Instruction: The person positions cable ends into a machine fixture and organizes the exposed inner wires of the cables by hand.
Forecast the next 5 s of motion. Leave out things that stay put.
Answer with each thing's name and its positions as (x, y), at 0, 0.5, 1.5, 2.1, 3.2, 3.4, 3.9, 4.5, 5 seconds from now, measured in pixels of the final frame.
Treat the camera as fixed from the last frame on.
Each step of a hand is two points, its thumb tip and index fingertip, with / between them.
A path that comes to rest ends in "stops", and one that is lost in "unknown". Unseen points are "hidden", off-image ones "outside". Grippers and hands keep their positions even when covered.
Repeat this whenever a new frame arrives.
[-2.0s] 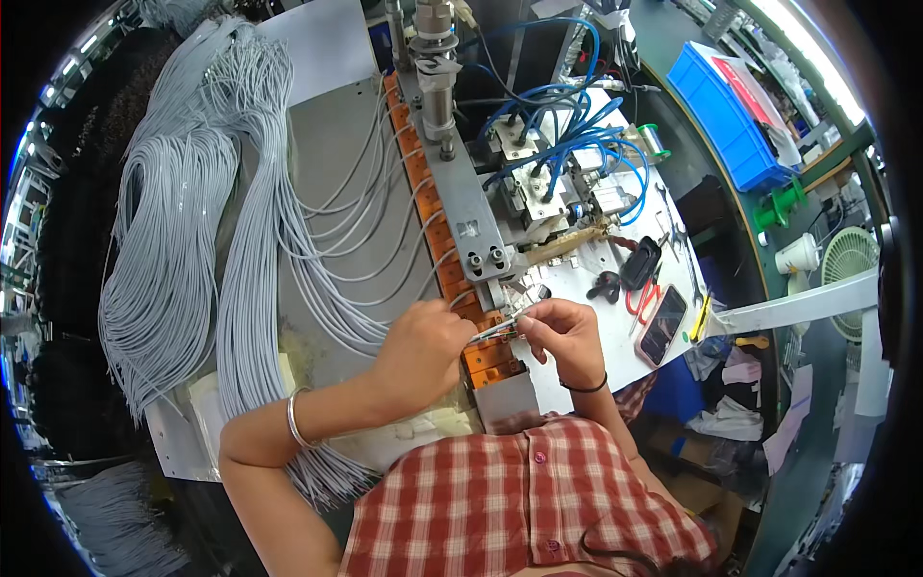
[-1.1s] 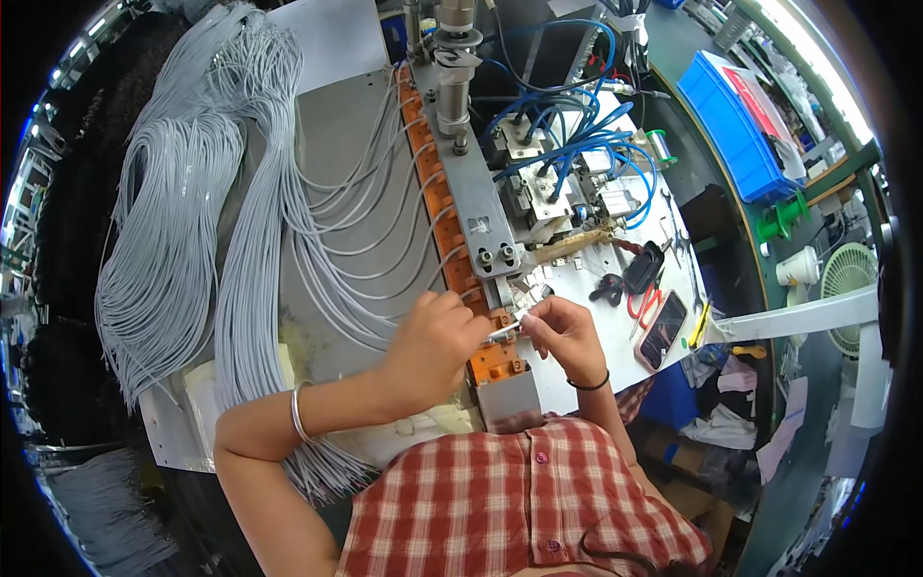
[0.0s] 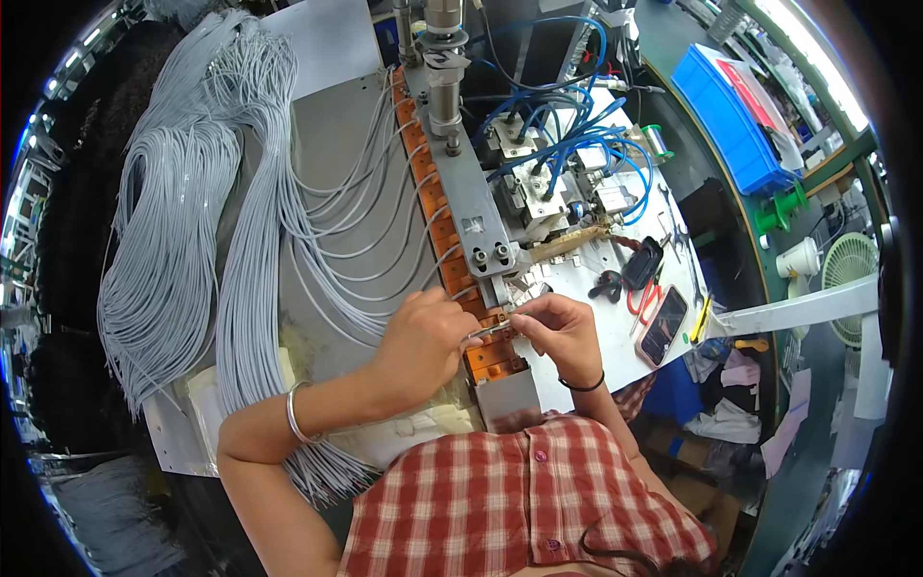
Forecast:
right hand: (513, 322)/(509, 313) (518, 339)/(517, 341) (502, 328)/(498, 316) (522, 331)/(516, 329) (520, 313)/(517, 312) (503, 335)/(499, 324) (524, 321)/(518, 321) (523, 323)/(525, 324) (518, 324)/(516, 324)

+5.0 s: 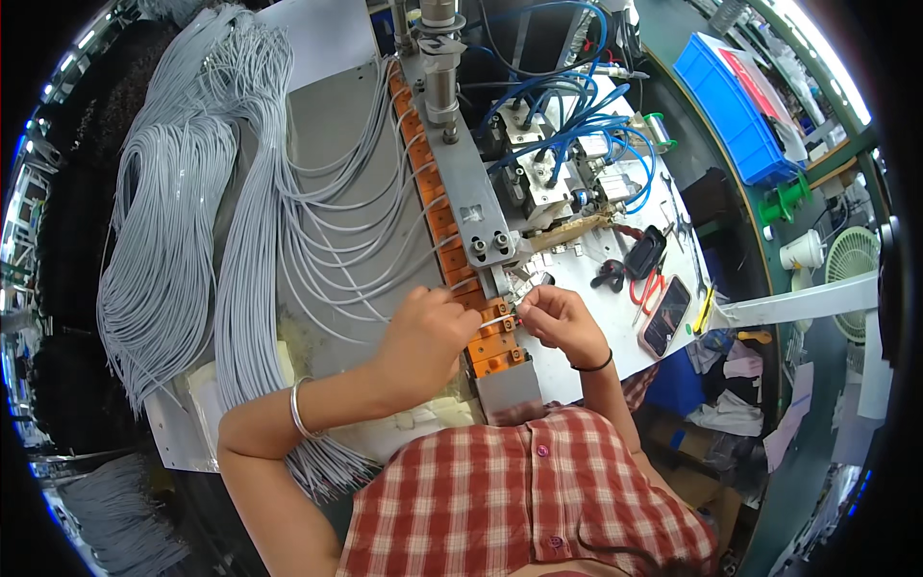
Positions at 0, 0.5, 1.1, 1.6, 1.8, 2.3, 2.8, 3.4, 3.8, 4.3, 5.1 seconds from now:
bunch of grey cables: (343, 294) (342, 298) (344, 302) (346, 301) (346, 300) (346, 305) (375, 355) (375, 355) hidden hidden hidden
bunch of grey cables: hidden hidden hidden hidden hidden hidden (266, 299) (326, 312) (347, 278) (348, 286) (346, 288)
left hand: (460, 337)/(469, 330) (462, 332)/(473, 321) (468, 339)/(476, 333) (460, 334)/(469, 329) (462, 335)/(473, 333) (454, 343)/(465, 335) (273, 302)/(267, 297) (338, 313)/(341, 307) (452, 337)/(471, 309) (448, 352)/(460, 334) (443, 356)/(465, 334)
right hand: (520, 316)/(518, 316) (520, 311)/(518, 310) (521, 319)/(523, 317) (523, 308)/(524, 317) (528, 305)/(528, 314) (519, 307)/(518, 310) (548, 309)/(544, 314) (548, 316)/(544, 321) (532, 307)/(529, 300) (526, 303)/(523, 300) (527, 318)/(523, 315)

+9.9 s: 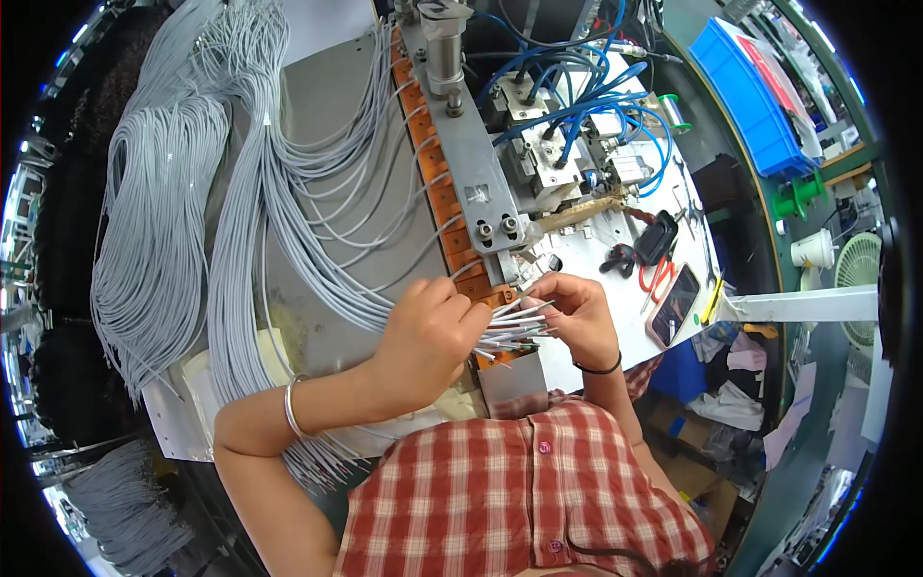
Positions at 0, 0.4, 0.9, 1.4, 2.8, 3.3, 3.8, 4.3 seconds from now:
right hand: (528, 300)/(524, 292) (530, 300)/(529, 300) (536, 303)/(527, 298) (531, 304)/(532, 307) (534, 302)/(528, 300) (532, 315)/(530, 315) (528, 293)/(530, 300) (525, 304)/(522, 294)

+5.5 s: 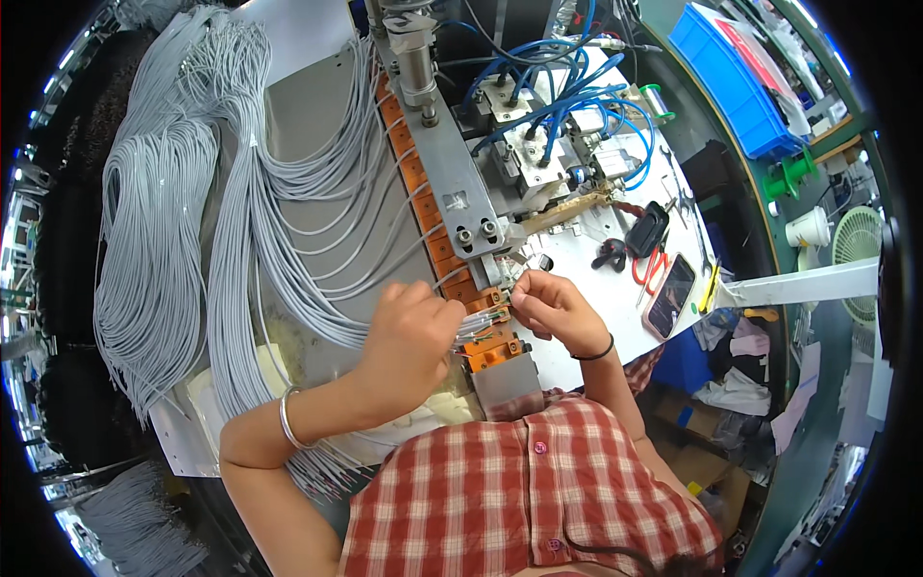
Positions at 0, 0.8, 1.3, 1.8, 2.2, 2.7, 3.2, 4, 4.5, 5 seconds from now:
right hand: (512, 297)/(520, 309) (515, 301)/(516, 299) (517, 309)/(520, 307) (516, 293)/(520, 304) (519, 295)/(522, 304) (515, 300)/(521, 310) (515, 299)/(521, 309) (523, 296)/(522, 300) (511, 297)/(509, 293) (516, 296)/(511, 292)

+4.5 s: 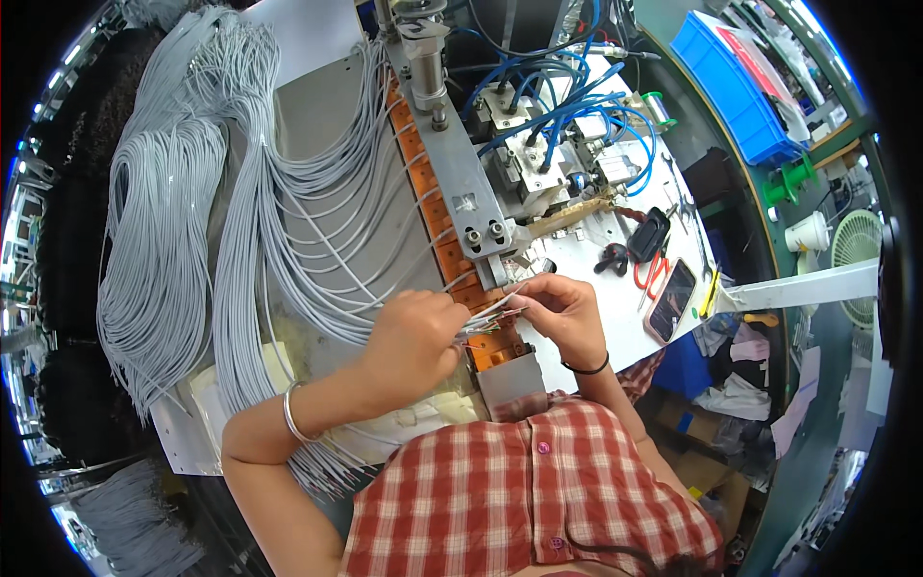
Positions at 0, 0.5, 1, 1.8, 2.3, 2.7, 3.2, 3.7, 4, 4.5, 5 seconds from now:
left hand: (448, 344)/(458, 330) (444, 334)/(455, 315) (445, 337)/(456, 321) (454, 336)/(460, 326) (454, 333)/(464, 319) (455, 336)/(460, 323) (455, 340)/(464, 332) (445, 342)/(464, 324) (458, 342)/(474, 318) (450, 337)/(465, 319) (455, 339)/(473, 324)
right hand: (515, 299)/(513, 295) (520, 297)/(516, 294) (520, 307)/(510, 308) (527, 309)/(517, 307) (525, 300)/(520, 291) (525, 301)/(518, 294) (527, 307)/(525, 303) (520, 298)/(519, 307) (513, 304)/(512, 297) (522, 311)/(521, 309) (525, 300)/(530, 304)

